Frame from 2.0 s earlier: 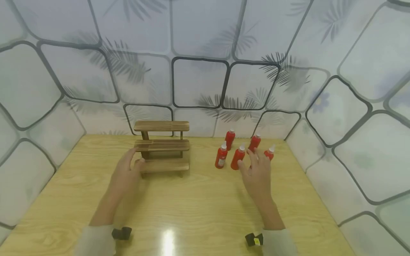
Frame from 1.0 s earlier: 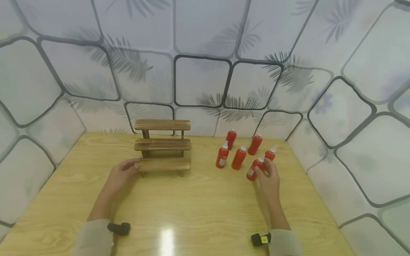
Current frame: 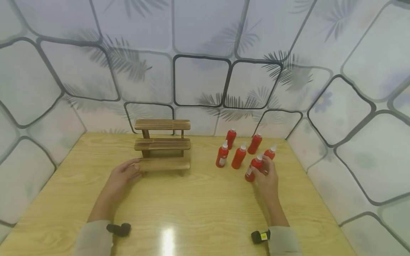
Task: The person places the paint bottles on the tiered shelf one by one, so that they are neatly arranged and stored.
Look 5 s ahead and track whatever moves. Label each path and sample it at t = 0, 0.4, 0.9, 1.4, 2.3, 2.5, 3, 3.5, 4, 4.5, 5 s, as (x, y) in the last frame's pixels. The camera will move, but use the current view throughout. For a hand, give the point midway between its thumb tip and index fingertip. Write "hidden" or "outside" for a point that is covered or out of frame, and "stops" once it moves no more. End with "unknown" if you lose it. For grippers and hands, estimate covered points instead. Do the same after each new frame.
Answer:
red paint bottle with white cap: (254, 170) (252, 162) (236, 158) (210, 146) (177, 129) (167, 120) (146, 114) (142, 112) stops
right hand: (257, 161) (255, 155) (239, 151) (213, 137) (176, 117) (167, 109) (143, 104) (139, 101) (149, 106) (171, 130) (206, 147)

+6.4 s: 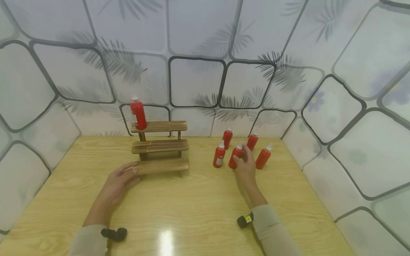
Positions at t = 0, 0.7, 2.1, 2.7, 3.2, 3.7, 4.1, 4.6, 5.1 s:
red paint bottle with white cap: (236, 157) (238, 154) (206, 133) (187, 125) (167, 119) (159, 115) stops
right hand: (238, 149) (240, 145) (208, 122) (187, 114) (166, 108) (157, 104) (156, 102) (157, 102) (183, 112)

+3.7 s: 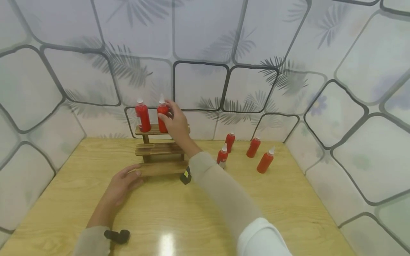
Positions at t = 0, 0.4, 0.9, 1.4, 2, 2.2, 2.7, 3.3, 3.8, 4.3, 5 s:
red paint bottle with white cap: (222, 158) (222, 158) (222, 158) (222, 158) (222, 158) (222, 158) (221, 159) (221, 159) (220, 159) (213, 146) (192, 123)
right hand: (162, 107) (160, 105) (161, 105) (187, 115) (222, 136) (226, 142) (223, 150) (222, 152) (220, 151) (214, 139) (192, 114)

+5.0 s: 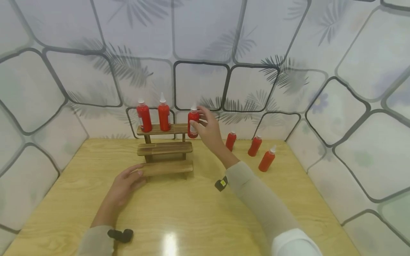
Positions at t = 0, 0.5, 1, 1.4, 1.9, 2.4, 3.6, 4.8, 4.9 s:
red paint bottle with white cap: (193, 123) (184, 117) stops
red paint bottle with white cap: (231, 142) (231, 142) (231, 142) (231, 142) (231, 142) (230, 142) (221, 139) (166, 137) (163, 136)
right hand: (193, 114) (184, 106) (182, 106) (201, 111) (230, 124) (233, 133) (222, 130) (164, 126) (160, 126)

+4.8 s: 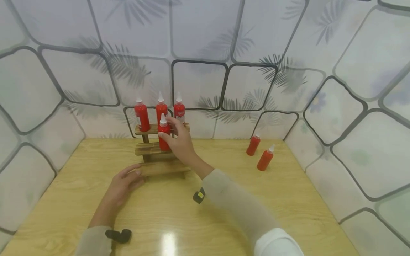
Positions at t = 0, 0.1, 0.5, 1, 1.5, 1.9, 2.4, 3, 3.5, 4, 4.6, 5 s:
red paint bottle with white cap: (165, 137) (161, 135) (147, 137) (141, 139) stops
red paint bottle with white cap: (265, 159) (265, 159) (265, 159) (265, 159) (265, 159) (265, 159) (265, 159) (265, 159) (265, 159) (265, 160) (264, 160) (255, 159)
right hand: (162, 125) (158, 125) (144, 126) (138, 129) (140, 127) (156, 129) (205, 138) (255, 143) (273, 148) (269, 151) (267, 151) (258, 149)

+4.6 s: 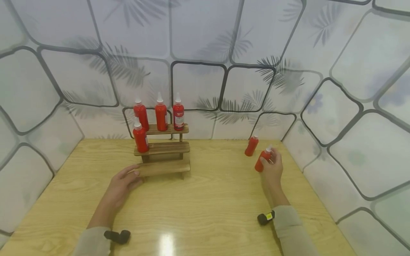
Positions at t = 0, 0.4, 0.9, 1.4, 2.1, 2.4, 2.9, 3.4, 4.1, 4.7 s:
red paint bottle with white cap: (263, 161) (253, 159) (237, 152) (215, 144) (181, 140) (172, 139) (162, 138) stops
right hand: (265, 152) (256, 150) (239, 143) (218, 136) (181, 131) (170, 130) (161, 128) (163, 130) (207, 135) (246, 135)

